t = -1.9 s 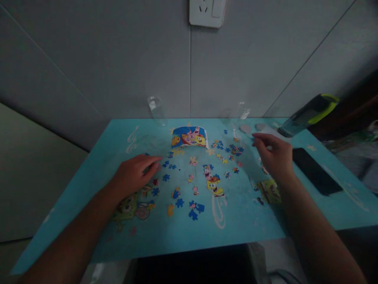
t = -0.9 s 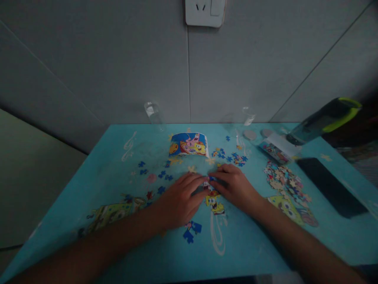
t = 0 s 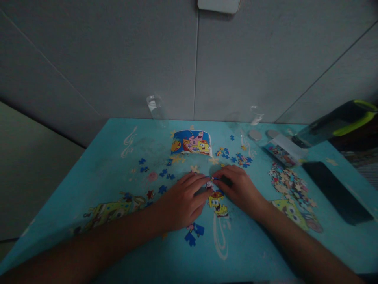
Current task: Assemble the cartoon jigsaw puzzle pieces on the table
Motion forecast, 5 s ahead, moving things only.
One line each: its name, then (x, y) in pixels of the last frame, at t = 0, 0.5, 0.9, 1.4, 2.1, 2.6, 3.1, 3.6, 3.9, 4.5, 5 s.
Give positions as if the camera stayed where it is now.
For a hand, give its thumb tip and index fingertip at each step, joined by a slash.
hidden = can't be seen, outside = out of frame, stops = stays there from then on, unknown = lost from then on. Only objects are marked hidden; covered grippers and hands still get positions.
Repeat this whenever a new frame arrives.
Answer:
right hand: (216, 181)/(213, 179) (214, 181)/(211, 179) (219, 181)/(210, 176) (247, 164)/(241, 160) (245, 165)/(240, 161) (245, 166)/(239, 162) (243, 166)/(238, 162) (245, 165)/(240, 162) (254, 160)/(249, 157) (247, 161)/(241, 158) (234, 158)/(232, 158)

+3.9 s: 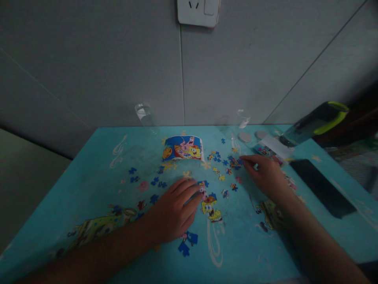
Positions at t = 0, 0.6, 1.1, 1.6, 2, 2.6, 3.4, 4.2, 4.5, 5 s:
blue and pink puzzle piece: hidden hidden (225, 158) (224, 158) (225, 161) (207, 185) (204, 184) (202, 185) (202, 188) (205, 185)
right hand: (245, 162)/(240, 159) (238, 163)/(233, 161) (225, 161)/(224, 161) (227, 163)/(222, 158) (229, 164)/(225, 160) (211, 191)/(204, 192) (212, 187)/(204, 178) (206, 190)/(196, 183) (206, 191)/(195, 187) (208, 188)/(207, 191)

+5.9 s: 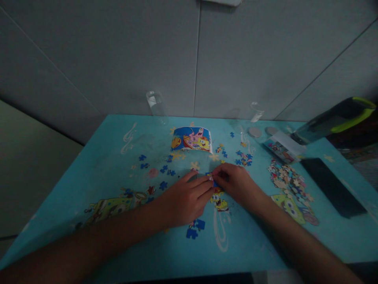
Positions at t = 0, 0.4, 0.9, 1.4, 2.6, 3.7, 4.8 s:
right hand: (217, 177)/(214, 178) (217, 176)/(213, 176) (218, 183)/(211, 182) (218, 183)/(215, 181) (233, 180)/(221, 174) (240, 173)/(232, 169) (245, 170)/(238, 168)

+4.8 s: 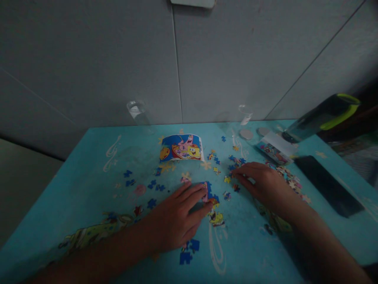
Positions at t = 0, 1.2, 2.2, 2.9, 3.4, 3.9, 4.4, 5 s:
left hand: (198, 222)/(216, 205) (195, 228)/(208, 220) (185, 211)/(200, 199) (185, 194)/(193, 183) (188, 198)/(193, 191) (177, 193)/(184, 187) (138, 173)/(142, 168) (196, 221)/(198, 217)
right hand: (239, 177)/(232, 175) (260, 154)/(258, 154) (251, 164)/(248, 165) (249, 161)/(247, 161) (251, 163)/(247, 162) (252, 164)/(248, 165) (244, 161)/(242, 158) (240, 163)/(243, 162)

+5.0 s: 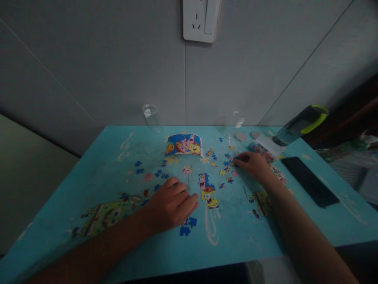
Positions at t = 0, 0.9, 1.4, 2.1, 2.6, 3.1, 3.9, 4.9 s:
blue puzzle piece: (233, 162) (225, 168) (214, 178) (213, 178) (210, 179) (210, 177) (239, 156) (238, 157)
left hand: (194, 201)/(197, 198) (198, 201)/(202, 195) (200, 203)/(209, 189) stops
right hand: (235, 160)/(237, 160) (227, 170)/(225, 168) (217, 178)/(215, 178) (218, 177)/(213, 177) (214, 177)/(208, 178) (214, 179)/(208, 177) (242, 157)/(240, 156) (242, 156)/(240, 157)

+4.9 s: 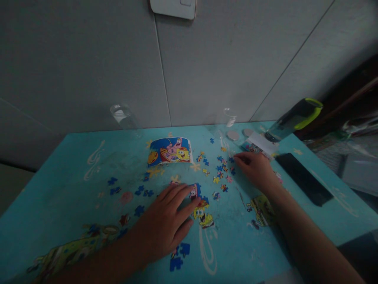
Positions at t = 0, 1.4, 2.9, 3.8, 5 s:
blue puzzle piece: (232, 159) (204, 189) (204, 195) (205, 194) (233, 158)
right hand: (236, 158)/(234, 159) (208, 188)/(204, 190) (208, 195)/(203, 197) (210, 194)/(207, 196) (236, 158)/(233, 157)

